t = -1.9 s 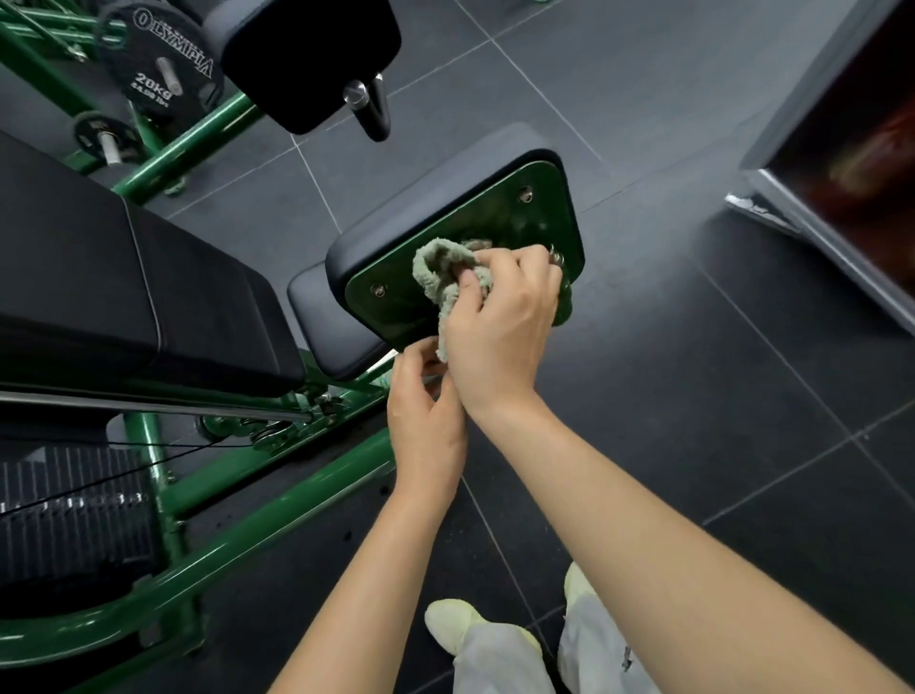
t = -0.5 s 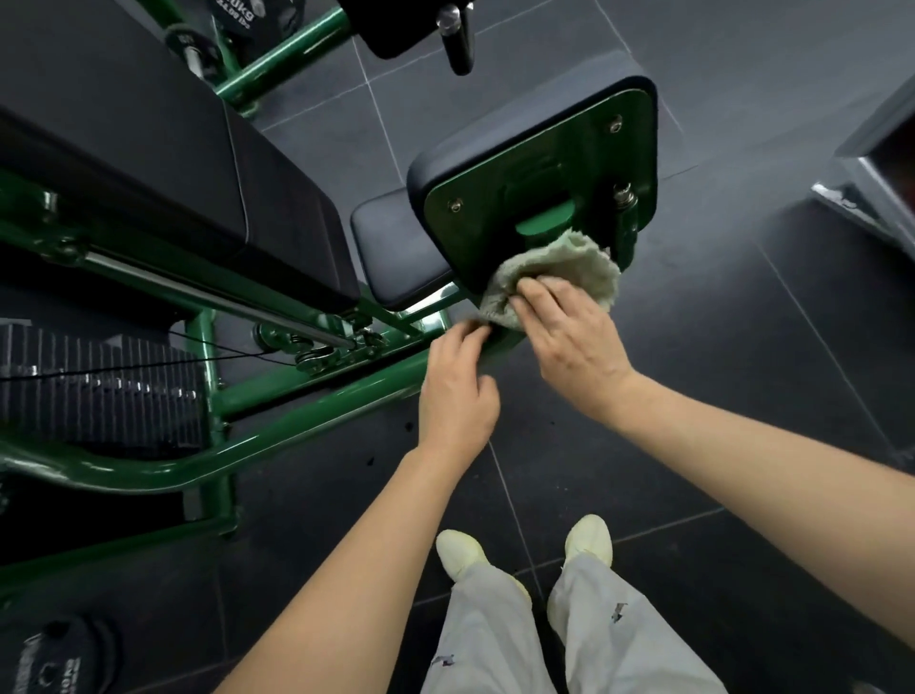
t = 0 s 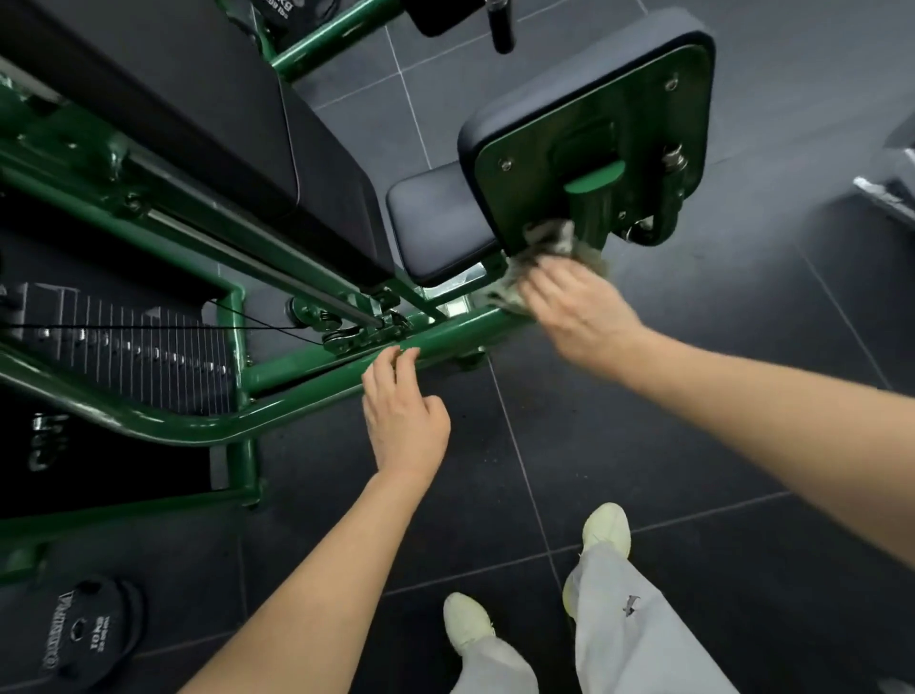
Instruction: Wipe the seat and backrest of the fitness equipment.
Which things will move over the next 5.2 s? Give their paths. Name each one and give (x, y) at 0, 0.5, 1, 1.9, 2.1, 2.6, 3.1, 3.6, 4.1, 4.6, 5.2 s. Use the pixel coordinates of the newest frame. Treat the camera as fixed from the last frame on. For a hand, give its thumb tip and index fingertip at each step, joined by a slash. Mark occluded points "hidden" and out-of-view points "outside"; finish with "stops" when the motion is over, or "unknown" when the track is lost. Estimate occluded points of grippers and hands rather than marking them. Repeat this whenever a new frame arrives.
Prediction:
pale green cleaning cloth: (543, 263) (420, 337) (499, 301) (501, 296) (406, 343) (428, 335) (252, 407) (365, 361) (203, 423) (236, 411) outside
left hand: (419, 404)/(416, 358) (338, 442)/(325, 391) (296, 459)/(292, 402) (273, 466)/(268, 407) (276, 470)/(268, 408) (267, 466)/(264, 410) (225, 461)/(227, 417) (214, 474)/(206, 427) (176, 479)/(158, 438) (129, 476)/(88, 433) outside
right hand: (559, 309)/(539, 276) (401, 386)/(393, 337) (501, 342)/(495, 299) (491, 345)/(500, 309) (394, 383)/(390, 337) (425, 373)/(432, 329) (222, 440)/(243, 402) (355, 391)/(360, 362) (222, 448)/(191, 416) (254, 455)/(222, 421) outside

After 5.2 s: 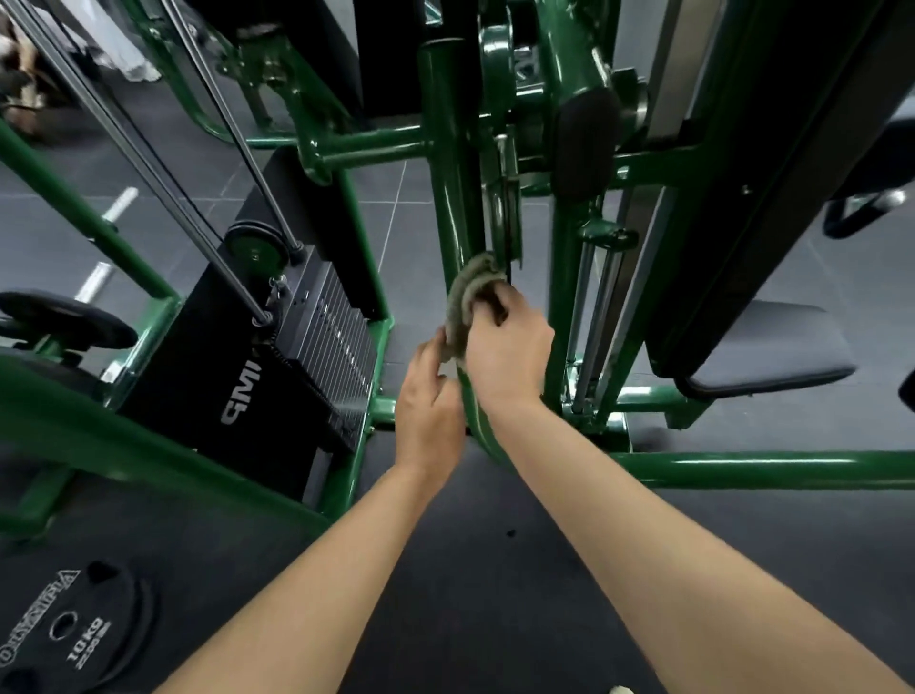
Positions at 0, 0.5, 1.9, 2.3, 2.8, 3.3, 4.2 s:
pale green cleaning cloth: (473, 293) (472, 301) (458, 341) (455, 306) (564, 482) (552, 452) (716, 462)
left hand: (448, 383)/(456, 327) (424, 381)/(431, 323) (407, 411)/(423, 369) (421, 424)/(433, 387) (461, 459)/(465, 426) (519, 464)/(521, 439) (655, 496)/(633, 449)
right hand: (489, 305)/(474, 297) (461, 346)/(461, 309) (476, 413)/(454, 354) (468, 366)/(448, 310) (594, 550)/(562, 509) (539, 497)/(534, 443) (737, 501)/(716, 459)

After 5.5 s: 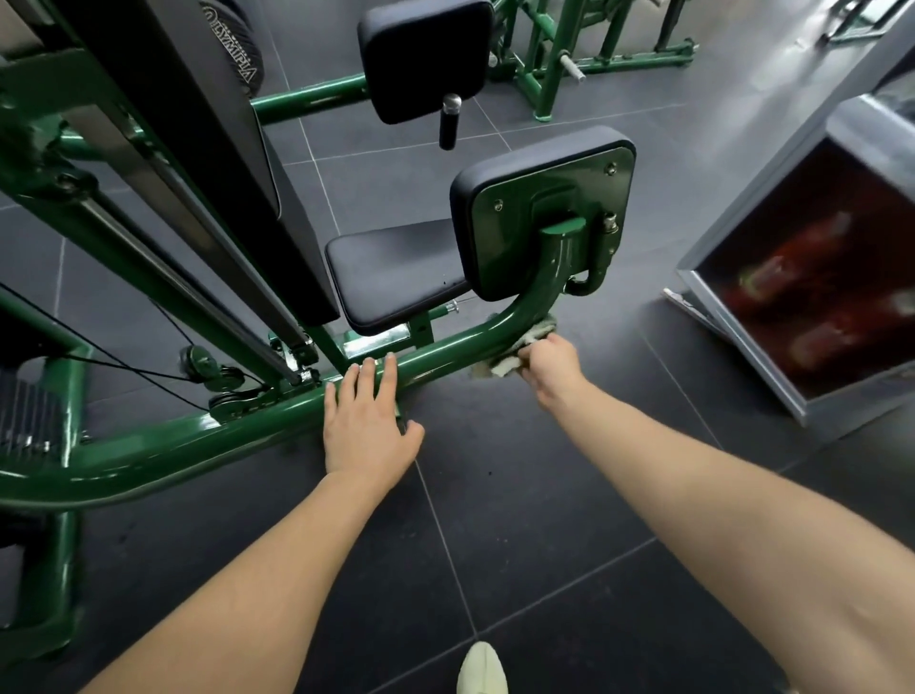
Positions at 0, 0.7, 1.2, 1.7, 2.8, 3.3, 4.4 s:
pale green cleaning cloth: (518, 351) (461, 380) (444, 386) (459, 382) (90, 520) (57, 529) outside
left hand: (412, 414)/(384, 349) (409, 422)/(384, 353) (365, 431)/(363, 368) (271, 471)/(274, 411) (40, 587)/(42, 554) outside/(68, 532) outside
right hand: (527, 363)/(519, 341) (472, 383)/(474, 362) (444, 390)/(444, 373) (450, 396)/(460, 371) (112, 522)/(95, 503) (68, 537)/(48, 524) (29, 524)/(49, 467)

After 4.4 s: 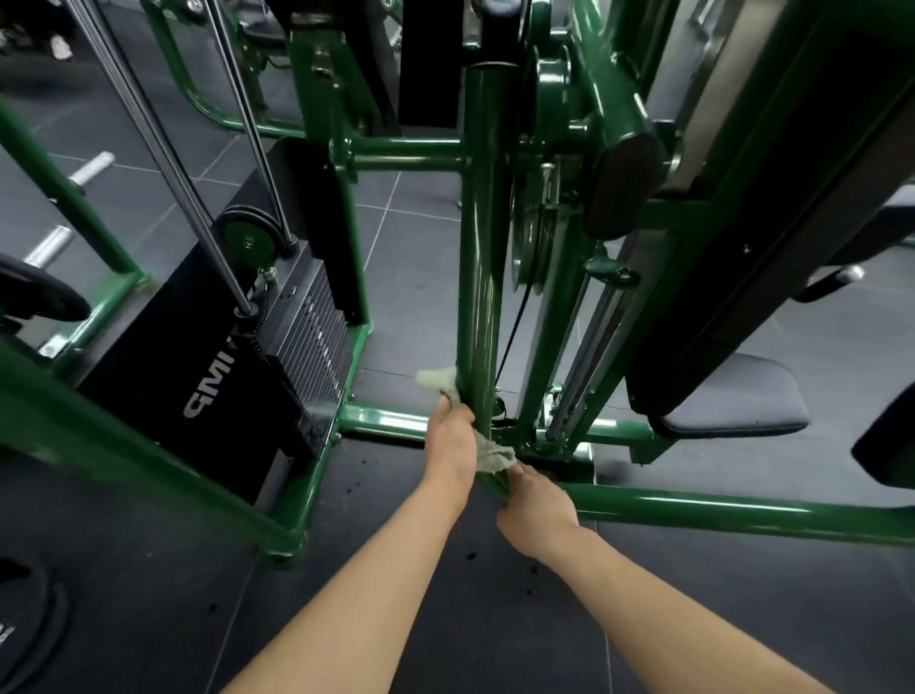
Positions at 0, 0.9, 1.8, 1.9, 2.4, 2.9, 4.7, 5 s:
pale green cleaning cloth: (465, 422) (488, 150) outside (543, 19) (526, 30) (531, 3) (549, 98) (562, 112)
left hand: (468, 418)/(481, 398) (511, 234)/(498, 158) (565, 32)/outside (531, 68)/(562, 44) (479, 73)/(506, 69) (473, 68)/(495, 61) (499, 77)/(498, 57) (502, 72)/(497, 56)
right hand: (514, 507)/(510, 462) (518, 411)/(498, 370) (559, 123)/(584, 2) (549, 157)/(564, 68) outside/(526, 4) (564, 30)/outside (551, 36)/(530, 59) outside/(543, 44)

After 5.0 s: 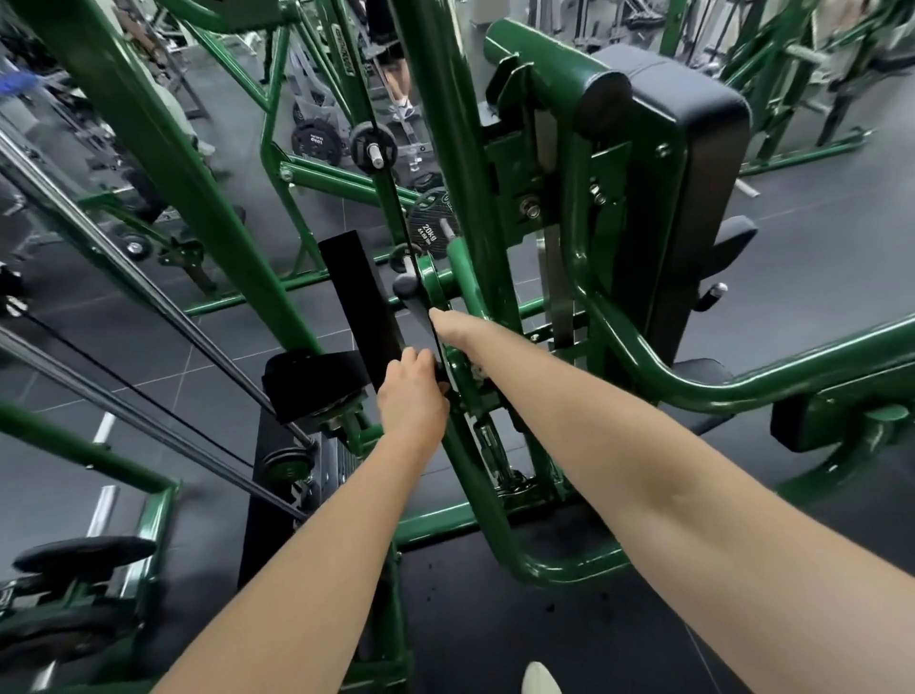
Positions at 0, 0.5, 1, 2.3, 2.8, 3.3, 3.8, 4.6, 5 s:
pale green cleaning cloth: (476, 371) (476, 373) (500, 456) (523, 409) (481, 344) (492, 381) (506, 388) (329, 263) (366, 370)
left hand: (435, 380)/(428, 373) (448, 421)/(442, 376) (463, 474)/(473, 439) (471, 392)/(471, 361) (463, 399)/(475, 375) (466, 399)/(475, 367) (319, 316)/(333, 310) (307, 319)/(303, 349) (319, 331)/(309, 347)
right hand: (437, 312)/(446, 327) (493, 412)/(485, 378) (510, 447)/(491, 462) (549, 419)/(543, 394) (500, 333)/(493, 331) (511, 372)/(502, 365) (513, 417)/(506, 400) (356, 251)/(345, 251) (377, 366)/(364, 344)

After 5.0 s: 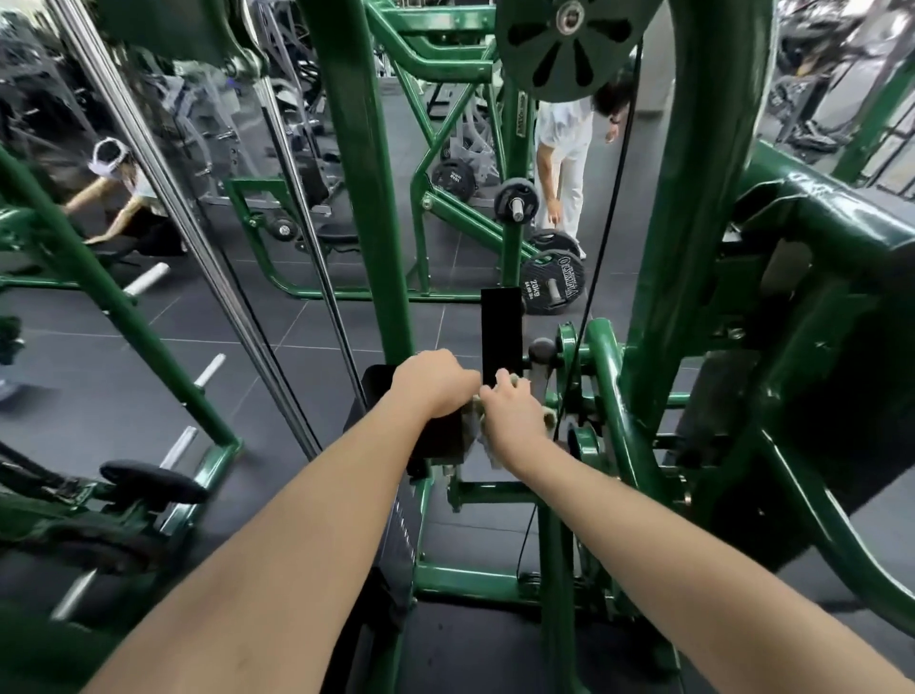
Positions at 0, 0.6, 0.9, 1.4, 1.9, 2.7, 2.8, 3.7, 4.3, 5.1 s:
pale green cleaning cloth: (486, 424) (488, 401) (479, 435) (471, 294) (472, 298) (476, 376) (469, 393) (475, 480) (468, 469) (467, 447)
left hand: (465, 376)/(448, 387) (467, 371)/(450, 391) (463, 370)/(446, 391) (459, 359)/(447, 382) (459, 354)/(450, 379) (461, 350)/(450, 376) (457, 354)/(447, 378) (446, 377)/(448, 392) (442, 367)/(446, 385) (444, 362)/(447, 382)
right hand: (498, 424)/(491, 398) (500, 383)/(494, 360) (498, 440)/(492, 422) (499, 287)/(495, 277) (498, 277)/(502, 290) (491, 380)/(480, 375) (489, 408)/(480, 403) (489, 469)/(488, 462) (461, 464)/(464, 461) (448, 458)/(461, 456)

